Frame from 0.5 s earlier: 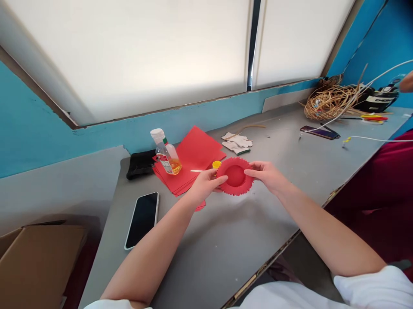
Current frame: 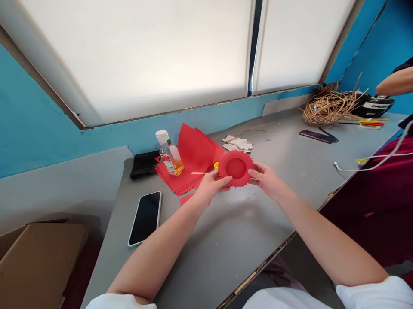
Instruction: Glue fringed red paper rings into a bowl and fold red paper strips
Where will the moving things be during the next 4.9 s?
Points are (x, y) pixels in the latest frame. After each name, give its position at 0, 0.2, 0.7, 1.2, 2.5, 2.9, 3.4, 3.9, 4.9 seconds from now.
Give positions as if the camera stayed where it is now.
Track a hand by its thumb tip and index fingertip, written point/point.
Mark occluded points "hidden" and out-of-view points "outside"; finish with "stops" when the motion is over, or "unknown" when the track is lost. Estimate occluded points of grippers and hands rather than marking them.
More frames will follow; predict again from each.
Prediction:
fringed red paper bowl: (236, 168) (238, 171) (244, 182) (258, 176) (250, 163) (253, 168) (252, 183) (248, 185) (242, 177)
left hand: (234, 176)/(233, 173) (235, 178)/(234, 175) (240, 185)/(240, 184) (237, 182)/(236, 177) (240, 189)/(236, 192) (241, 188)/(241, 187) (245, 180)/(246, 181) (244, 185)/(244, 177) (241, 181)/(236, 172)
right hand: (247, 170)/(244, 166) (245, 176)/(243, 171) (254, 181)/(250, 178) (268, 175)/(267, 176) (262, 163)/(264, 157) (263, 160)/(263, 159) (257, 167)/(252, 161) (252, 177)/(249, 175) (253, 175)/(249, 171)

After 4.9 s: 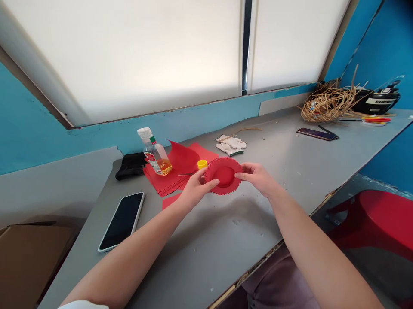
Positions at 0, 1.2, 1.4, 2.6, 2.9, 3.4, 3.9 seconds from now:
fringed red paper bowl: (224, 175) (224, 170) (226, 172) (229, 176) (228, 181) (229, 180) (240, 187)
left hand: (221, 180)/(219, 171) (221, 184)/(219, 176) (220, 185)/(220, 178) (221, 187)/(222, 180) (212, 182)/(218, 173) (220, 185)/(221, 176) (229, 189)/(231, 192)
right hand: (236, 173)/(233, 169) (235, 175)/(232, 165) (237, 175)/(234, 167) (230, 184)/(228, 174) (237, 172)/(235, 157) (251, 159)/(242, 159) (247, 177)/(242, 174)

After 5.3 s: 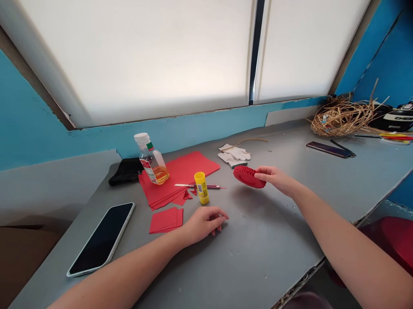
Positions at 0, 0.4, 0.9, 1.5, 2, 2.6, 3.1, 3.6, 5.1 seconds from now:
left hand: (227, 219)/(228, 222) (226, 218)/(228, 221) (226, 219)/(229, 221) (236, 237)/(233, 238) (211, 248)/(206, 252) (116, 216)/(111, 205) (123, 224)/(114, 201) (118, 228)/(106, 208) (70, 239)/(46, 230)
right hand: (255, 175)/(252, 179) (253, 179)/(249, 176) (253, 193)/(253, 189) (252, 191)/(251, 187) (226, 189)/(222, 179) (199, 198)/(198, 192) (204, 189)/(201, 178) (210, 180)/(211, 174) (211, 183)/(209, 187)

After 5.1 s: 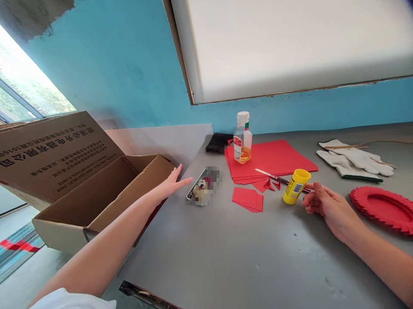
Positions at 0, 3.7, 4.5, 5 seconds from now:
yellow glue stick: (296, 186) (327, 165) stops
left hand: (193, 177)/(181, 165) (269, 265)/(282, 258) (246, 205)/(251, 187) (242, 196)/(249, 187)
right hand: (312, 183)/(302, 187) (317, 168)/(328, 170) (255, 198)/(254, 191) (258, 193)/(259, 195)

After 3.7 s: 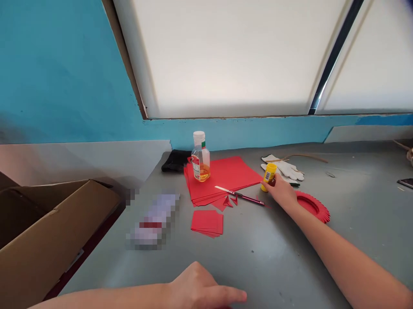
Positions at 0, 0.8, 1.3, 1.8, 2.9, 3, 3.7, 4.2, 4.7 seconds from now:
dark red craft knife: (241, 197) (241, 197) (241, 197) (241, 197) (237, 194) (237, 193) (259, 185) (265, 194) (265, 204)
stack of small red paper rectangles: (208, 222) (211, 224) (212, 222) (210, 218) (222, 224) (227, 228) (255, 221) stops
left hand: outside/(243, 292) (206, 232)/(211, 209) (202, 222)/(208, 210) (199, 212)/(203, 212) (214, 236)/(220, 224) (218, 237)/(226, 226) (237, 207)/(238, 197) (248, 203)/(253, 194) (208, 162)/(189, 147)
right hand: (263, 180)/(270, 180) (215, 221)/(214, 213) (218, 214)/(219, 216) (218, 212)/(214, 203) (241, 192)/(240, 194) (242, 195)/(242, 198) (269, 192)/(266, 193) (277, 202)/(275, 202) (270, 207)/(271, 209)

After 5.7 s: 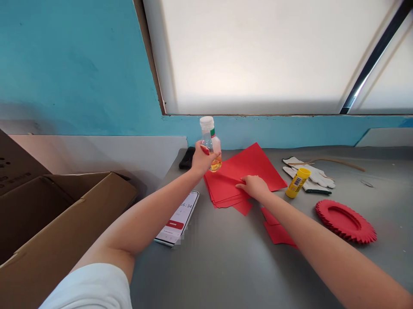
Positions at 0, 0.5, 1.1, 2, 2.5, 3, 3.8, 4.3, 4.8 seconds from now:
dark red craft knife: (317, 232) (328, 244) stops
clear bottle with white cap: (210, 146) (210, 143) (223, 160) stops
large red paper sheet: (244, 172) (249, 165) (253, 166) (255, 162) (266, 290) outside outside outside outside
left hand: (220, 152)/(205, 142) (220, 153)/(204, 139) (253, 189)/(252, 190) (271, 197)/(277, 188) (228, 269)/(217, 240) outside/(167, 261) outside unknown
right hand: (237, 184)/(243, 187) (257, 170)/(258, 178) (260, 172)/(263, 182) (304, 180)/(295, 177) outside/(321, 290) (368, 270)/(354, 246) outside outside/(384, 299) (321, 270)/(310, 261)

